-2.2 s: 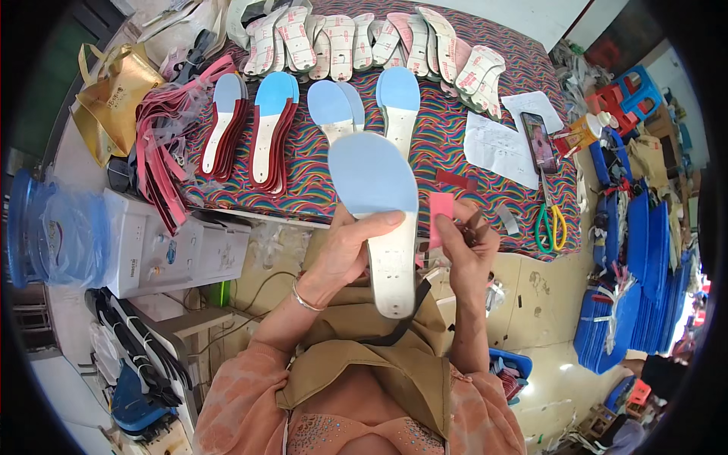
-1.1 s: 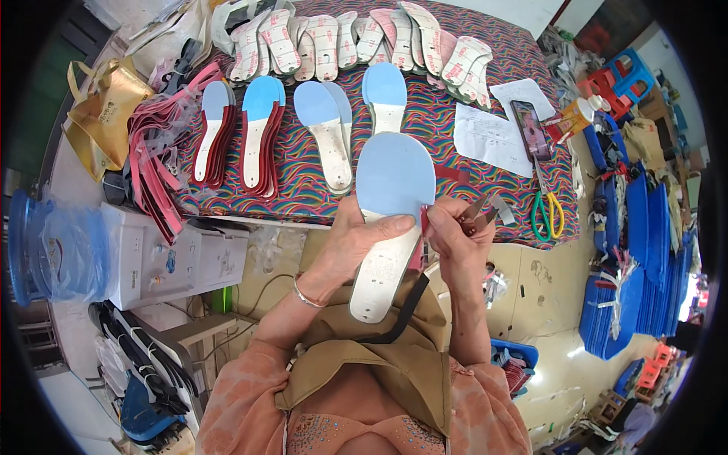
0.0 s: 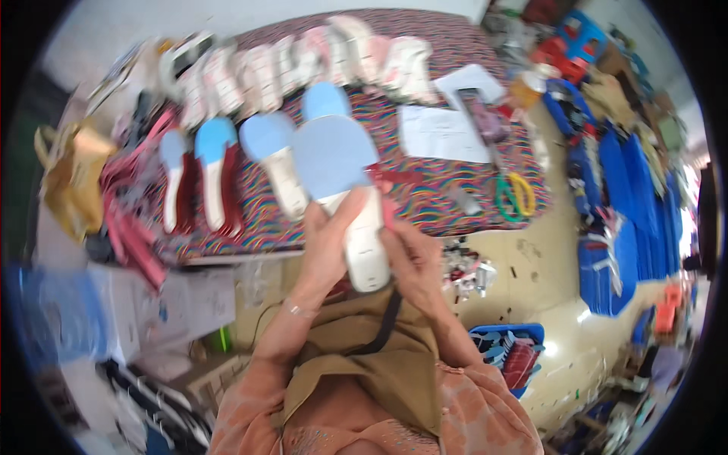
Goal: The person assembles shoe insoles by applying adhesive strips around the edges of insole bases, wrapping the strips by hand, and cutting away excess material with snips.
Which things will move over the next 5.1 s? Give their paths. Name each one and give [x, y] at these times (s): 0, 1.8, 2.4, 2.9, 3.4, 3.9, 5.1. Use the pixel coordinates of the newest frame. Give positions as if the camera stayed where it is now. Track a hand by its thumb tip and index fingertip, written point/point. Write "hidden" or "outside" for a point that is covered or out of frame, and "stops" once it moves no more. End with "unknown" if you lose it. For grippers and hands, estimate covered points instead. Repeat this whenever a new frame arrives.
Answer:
blue and white insole: [347, 196] [377, 220] [310, 171] [294, 181] [323, 214] [333, 281] [355, 287]
red and pink adhesive strip: [388, 213] [397, 255] [361, 222] [373, 239] [377, 239] [356, 261] [329, 211]
small metal snips: hidden [437, 225] hidden hidden hidden hidden [437, 266]
left hand: [362, 195]/[370, 184] [405, 263]/[407, 254] [366, 196]/[368, 190] [320, 172]/[330, 174] [325, 205]/[335, 206] [357, 289]/[355, 263] [378, 255]/[379, 228]
right hand: [383, 237]/[380, 225] [411, 223]/[423, 232] [380, 272]/[383, 238] [385, 280]/[385, 254] [386, 260]/[390, 252] [391, 283]/[398, 270] [419, 261]/[412, 260]

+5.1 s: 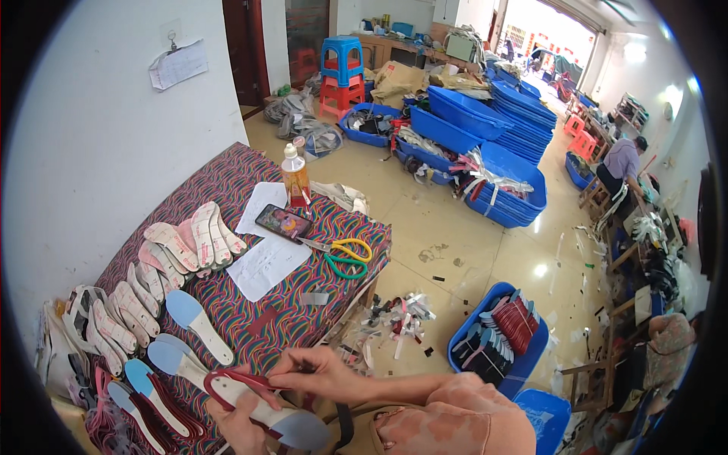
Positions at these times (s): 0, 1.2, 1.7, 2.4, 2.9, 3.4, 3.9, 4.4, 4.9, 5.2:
blue and white insole: [267, 412] [275, 377] [277, 378] [247, 375] [217, 378] [222, 378] [248, 374] [250, 382] [254, 385] [246, 382]
red and pink adhesive strip: [212, 379] [186, 335] [190, 331] [177, 323] [140, 334] [250, 355] [175, 355] [183, 355] [181, 356] [167, 348]
small metal snips: [301, 366] [307, 342] [301, 355] hidden hidden hidden hidden [287, 360] [258, 353] [269, 335]
left hand: [261, 385]/[254, 368] [209, 356]/[206, 340] [207, 339]/[217, 331] [250, 363]/[248, 352] [214, 368]/[212, 359] [205, 357]/[212, 355] [208, 359]/[215, 357] [213, 364]/[220, 362] [218, 369]/[226, 365] [224, 370]/[230, 361]
right hand: [283, 373]/[283, 374] [286, 366]/[278, 361] [286, 368]/[286, 363] [269, 374]/[268, 364] [274, 378]/[271, 375] [272, 343]/[268, 337] [277, 357]/[269, 348] [281, 349]/[278, 357] [269, 367]/[273, 369] [267, 345]/[270, 354]

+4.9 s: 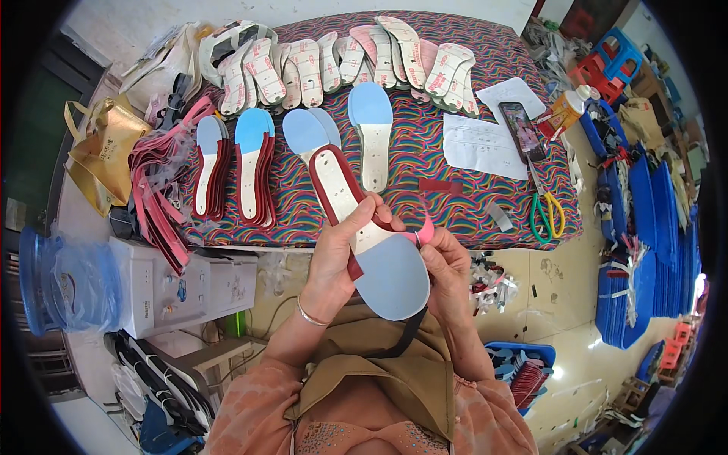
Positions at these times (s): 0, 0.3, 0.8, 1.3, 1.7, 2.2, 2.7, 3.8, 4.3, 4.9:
blue and white insole: [369, 235] [370, 229] [385, 222] [400, 242] [411, 250] [409, 255] [353, 145] [206, 159] stops
red and pink adhesive strip: [321, 149] [314, 130] [369, 127] [410, 164] [433, 189] [434, 186] [441, 182] [198, 214] stops
small metal snips: [427, 222] [460, 218] [442, 259] [459, 231] [474, 205] [479, 191] hidden [362, 280] [364, 287] [371, 276]
red and pink adhesive strip: hidden hidden hidden hidden hidden hidden [327, 296] [323, 296] [318, 289] [258, 293]
left hand: [367, 201]/[379, 202] [385, 212]/[397, 207] [406, 226]/[411, 218] [423, 255]/[422, 237] [427, 266]/[426, 244] [427, 267]/[425, 250] [307, 200]/[340, 161] [272, 246]/[273, 238] [292, 276]/[311, 271] [245, 264]/[242, 240]
right hand: [425, 245]/[423, 248] [448, 225]/[438, 235] [412, 257]/[427, 265] [422, 212]/[418, 210] [445, 203]/[438, 205] [449, 192]/[444, 206] [433, 193]/[436, 198] [360, 288]/[357, 276] [357, 300]/[363, 292] [350, 283]/[351, 277]

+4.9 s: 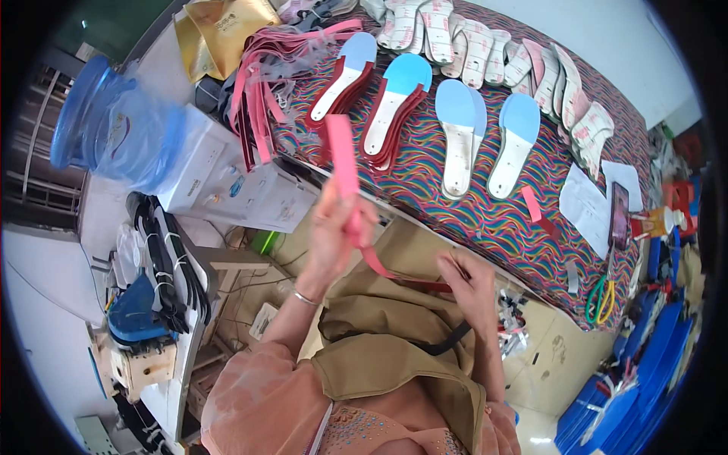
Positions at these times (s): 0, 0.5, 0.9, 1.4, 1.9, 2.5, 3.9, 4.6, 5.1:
small metal snips: [460, 268] [451, 212] [458, 262] [488, 240] [506, 229] [648, 333] [539, 261] [519, 207] hidden
red and pink adhesive strip: [359, 233] [410, 216] [424, 222] [465, 221] [478, 228] [507, 238] [503, 267] [495, 233] [476, 226]
left hand: [347, 196]/[350, 171] [387, 216]/[408, 207] [414, 193]/[429, 188] [451, 220]/[457, 211] [459, 228]/[465, 214] [283, 164]/[287, 159] [350, 211]/[358, 201] [473, 158]/[451, 134] [477, 162]/[453, 117]
right hand: [438, 265]/[440, 260] [423, 214]/[418, 209] [430, 260]/[428, 258] [464, 222]/[472, 212] [482, 225]/[476, 210] [642, 313]/[643, 302] [527, 267]/[511, 272] [497, 197]/[493, 199] [498, 141]/[498, 143]

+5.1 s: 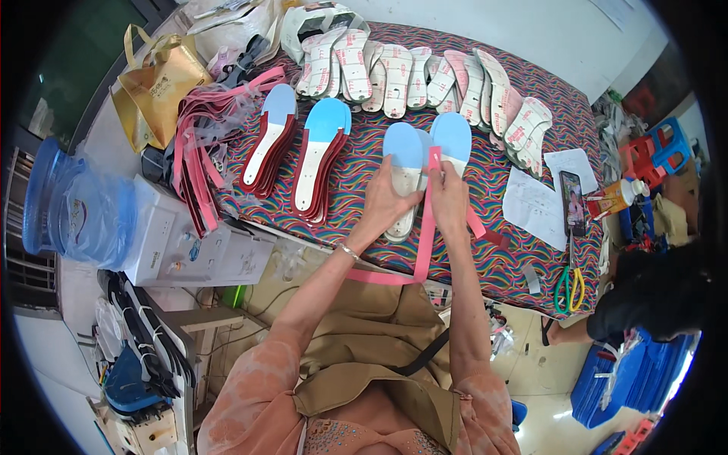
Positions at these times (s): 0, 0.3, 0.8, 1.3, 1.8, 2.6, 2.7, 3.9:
small metal snips: hidden hidden hidden [487, 281] [508, 276] hidden hidden hidden
red and pink adhesive strip: [422, 262] [425, 259] [424, 258] [462, 268] [462, 283] [453, 270] [454, 270] [468, 292]
blue and white insole: [403, 174] [393, 153] [337, 210] [424, 265] [426, 273] [429, 244] [429, 244] [451, 264]
left hand: [418, 194]/[389, 154] [407, 188]/[373, 141] [363, 233]/[357, 203] [435, 264]/[443, 257] [434, 272]/[442, 265] [445, 236]/[452, 233] [445, 235]/[452, 232] [469, 307]/[474, 294]
right hand: [437, 169]/[438, 171] [438, 164]/[439, 167] [450, 200]/[446, 197] [461, 274]/[462, 253] [476, 283]/[472, 276] [442, 296]/[439, 286] [442, 295]/[439, 285] [479, 264]/[481, 267]

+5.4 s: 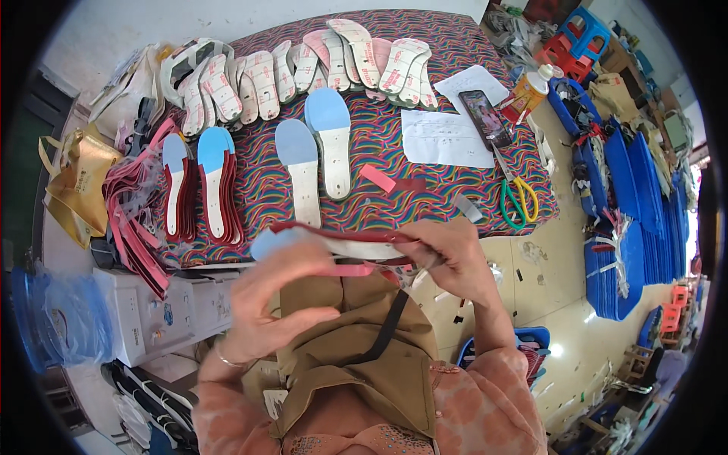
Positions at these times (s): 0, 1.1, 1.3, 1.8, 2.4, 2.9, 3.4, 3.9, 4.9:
small metal snips: [433, 259] [440, 251] [388, 274] [391, 246] [387, 270] [356, 251] hidden hidden [328, 248]
red and pink adhesive strip: [370, 238] [323, 234] [297, 216] [261, 186] [258, 176] [227, 181] [180, 185] [182, 250] [174, 247]
blue and white insole: [336, 245] [308, 288] [310, 284] [307, 270] [304, 273] [291, 263] [247, 262] [248, 292] [249, 296]
left hand: [337, 293]/[335, 244] [332, 284]/[341, 273] [318, 248]/[330, 223] [290, 225]/[309, 215] [277, 216]/[304, 204] [307, 251]/[316, 231] [257, 245]/[266, 238] [227, 265]/[236, 267] [248, 276]/[259, 265]
right hand: [401, 249]/[397, 236] [393, 267]/[400, 257] [352, 274]/[353, 270] [352, 260]/[354, 235] [346, 276]/[347, 270] [329, 255]/[333, 253] [336, 278]/[324, 264] [308, 283]/[295, 296] [324, 244]/[315, 264]

